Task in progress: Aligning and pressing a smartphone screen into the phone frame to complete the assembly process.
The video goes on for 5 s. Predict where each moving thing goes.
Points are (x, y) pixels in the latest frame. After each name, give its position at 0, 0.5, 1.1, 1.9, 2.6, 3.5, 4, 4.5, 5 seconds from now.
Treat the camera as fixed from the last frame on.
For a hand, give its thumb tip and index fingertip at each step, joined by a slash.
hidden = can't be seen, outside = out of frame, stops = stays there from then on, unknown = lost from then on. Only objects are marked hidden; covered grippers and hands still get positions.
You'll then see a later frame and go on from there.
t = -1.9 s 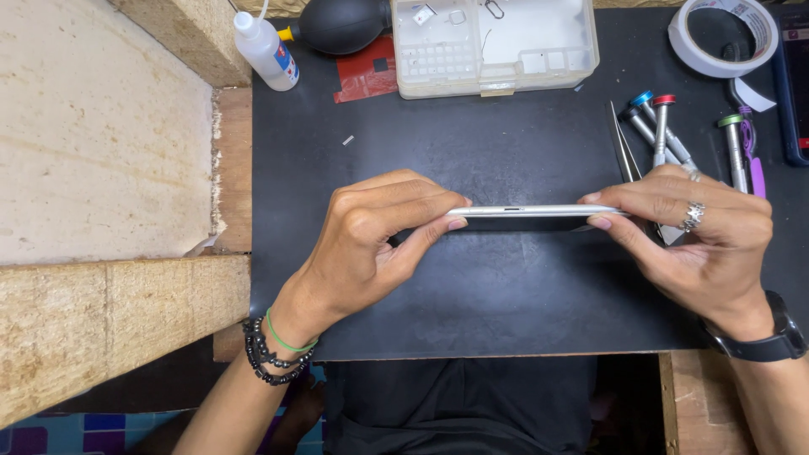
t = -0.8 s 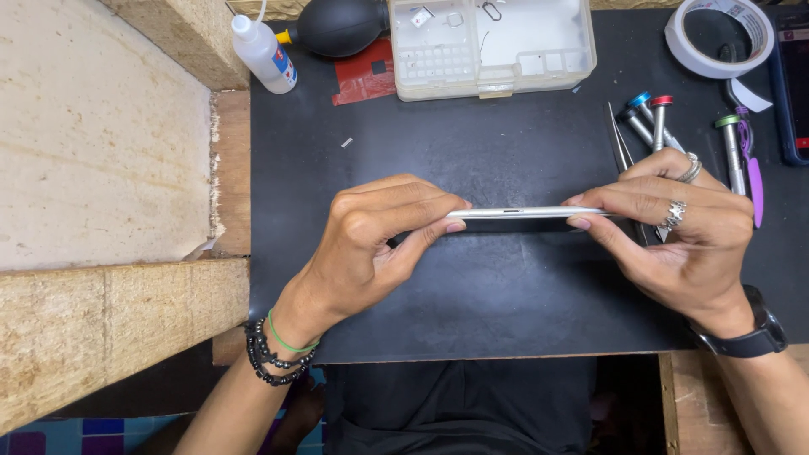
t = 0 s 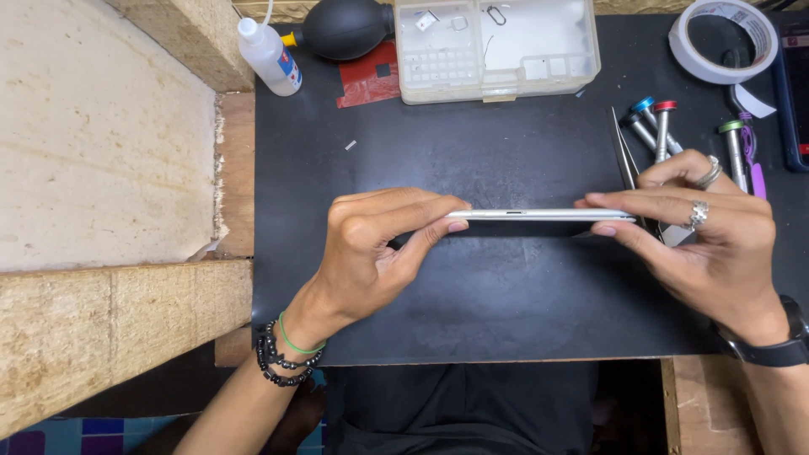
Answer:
left hand: (455, 213)/(463, 216) (455, 211)/(465, 214) (451, 214)/(462, 217) (455, 220)/(467, 218) (447, 228)/(460, 218) (479, 217)/(479, 224) (491, 216)/(494, 222) (501, 214)/(504, 223) (514, 213)/(513, 224)
right hand: (590, 221)/(598, 192) (596, 223)/(606, 200) (595, 224)/(603, 199) (620, 223)/(599, 203) (618, 223)/(600, 201) (613, 214)/(594, 204) stops

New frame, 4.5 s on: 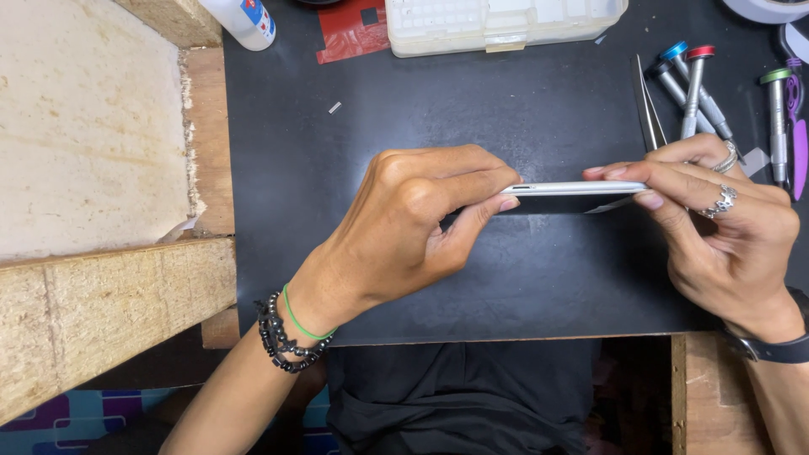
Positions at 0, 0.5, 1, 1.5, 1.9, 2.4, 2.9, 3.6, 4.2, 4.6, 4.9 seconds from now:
white smartphone: (531, 198) (531, 197) (531, 196) (530, 196) (528, 196) (525, 200) (518, 203) (529, 198) (581, 104) (550, 166) (556, 177)
left hand: (508, 186)/(510, 197) (522, 185)/(521, 197) (533, 187)/(531, 200) (540, 186)/(538, 196) (544, 183)/(539, 197) (536, 211)/(537, 182) (489, 212)/(479, 201) (462, 185)/(467, 187) (496, 223)/(457, 212) (541, 236)/(522, 73) (513, 172)/(525, 136)
right hand: (636, 185)/(615, 172) (635, 183)/(615, 171) (635, 183)/(613, 172) (636, 183)/(614, 172) (634, 182)/(614, 172) (637, 182)/(613, 165) (644, 188)/(613, 169) (627, 196)/(617, 147) (601, 212)/(607, 168) (578, 204)/(596, 174) (571, 188)/(586, 154)

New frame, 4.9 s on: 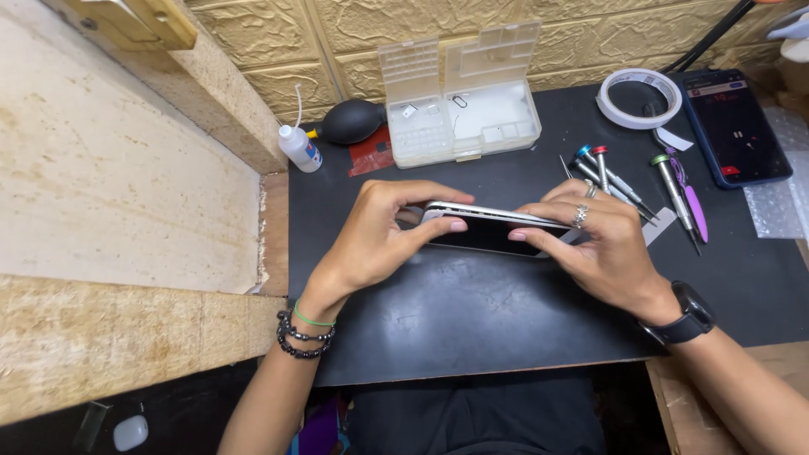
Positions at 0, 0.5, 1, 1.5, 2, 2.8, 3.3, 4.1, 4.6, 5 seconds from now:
left hand: (464, 225)/(471, 205) (454, 239)/(454, 222) (454, 233)/(454, 221) (448, 233)/(454, 217) (447, 228)/(452, 223) stops
right hand: (514, 237)/(518, 215) (531, 242)/(533, 211) (579, 224)/(555, 214) (582, 220)/(562, 217) (581, 220)/(565, 217) (582, 217)/(567, 216) (581, 216)/(567, 215) (578, 221)/(565, 218) (571, 215)/(556, 212) (574, 216)/(558, 212)

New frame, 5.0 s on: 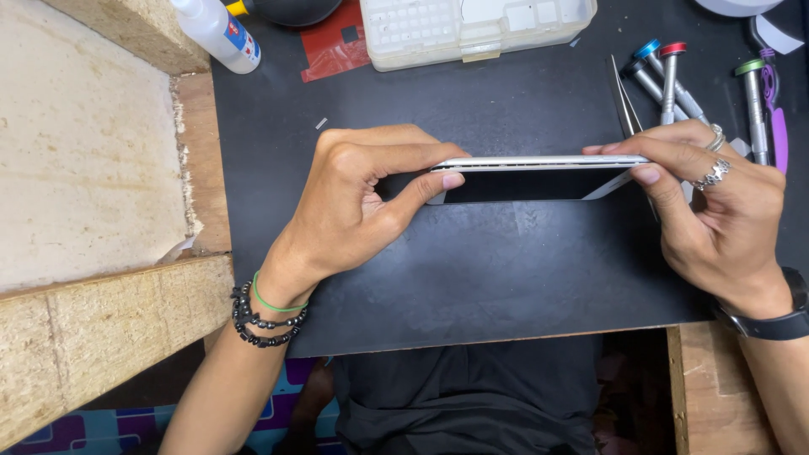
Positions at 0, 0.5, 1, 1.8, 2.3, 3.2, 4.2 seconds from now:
left hand: (460, 171)/(470, 165) (459, 170)/(467, 165) (467, 168)/(467, 172) (476, 176)/(473, 170) (474, 177)/(476, 170) (464, 174)/(474, 175) (465, 174)/(474, 171)
right hand: (636, 157)/(609, 149) (637, 156)/(612, 150) (637, 158)/(614, 149) (637, 157)/(611, 150) (637, 159)/(612, 151) (588, 188)/(600, 141) (597, 184)/(611, 140)

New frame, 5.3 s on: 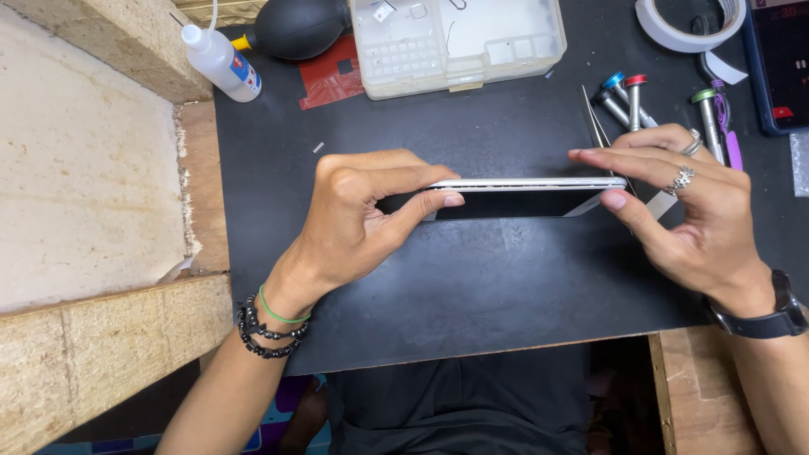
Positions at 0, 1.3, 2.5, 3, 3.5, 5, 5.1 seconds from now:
left hand: (454, 192)/(459, 191) (450, 206)/(443, 178) (451, 188)/(448, 192) stops
right hand: (603, 189)/(591, 155) (602, 187)/(585, 175) (603, 183)/(586, 174) (600, 186)/(584, 173) (592, 186)/(570, 168) (566, 181)/(546, 169) (564, 180)/(544, 170)

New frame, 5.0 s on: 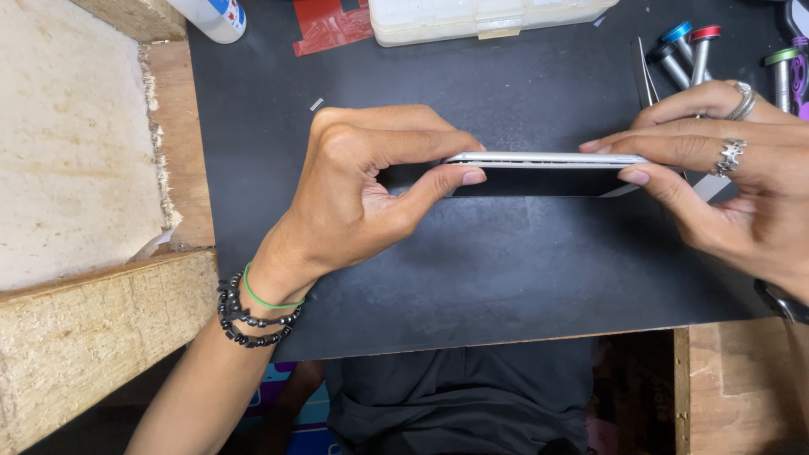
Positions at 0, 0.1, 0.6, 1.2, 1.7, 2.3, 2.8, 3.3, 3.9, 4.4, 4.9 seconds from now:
right hand: (618, 159)/(594, 143) (615, 158)/(591, 144) (601, 156)/(576, 146) (584, 156)/(560, 145) (564, 157)/(546, 146) (543, 160)/(534, 148) (537, 160)/(528, 148) (532, 160)/(522, 149) (523, 158)/(513, 150) (517, 158)/(512, 153) (517, 161)/(510, 153)

